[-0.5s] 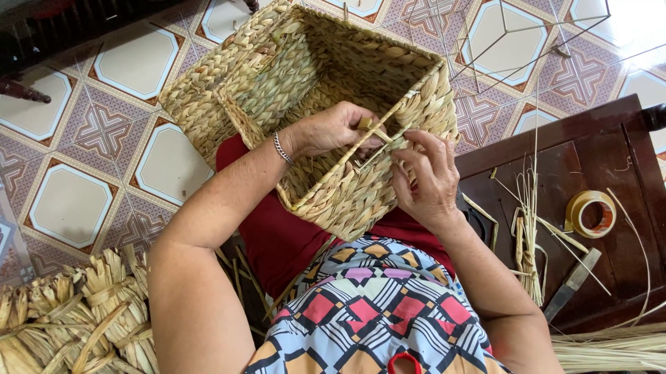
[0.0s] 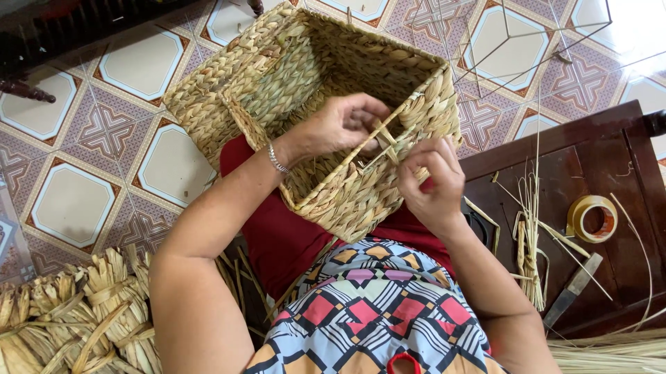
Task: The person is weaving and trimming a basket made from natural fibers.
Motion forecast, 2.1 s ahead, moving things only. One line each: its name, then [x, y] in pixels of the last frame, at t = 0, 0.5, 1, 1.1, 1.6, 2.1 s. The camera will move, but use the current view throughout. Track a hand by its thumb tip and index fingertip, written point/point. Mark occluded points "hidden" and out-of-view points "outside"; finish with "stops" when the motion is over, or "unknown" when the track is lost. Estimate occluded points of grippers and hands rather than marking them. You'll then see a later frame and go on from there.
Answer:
flat dried fiber weaving strand: [386, 142] [386, 160] [372, 157] [371, 152] [367, 127] [362, 129]
left hand: [376, 143]/[387, 118] [382, 199]/[382, 183] [372, 193]/[371, 182] [368, 164]/[364, 163] [339, 118]/[350, 102] [350, 114]/[345, 72]
right hand: [406, 163]/[411, 168] [400, 216]/[402, 218] [389, 157]/[387, 144] [390, 154]/[387, 140] [367, 178]/[377, 143] [374, 182]/[380, 154]

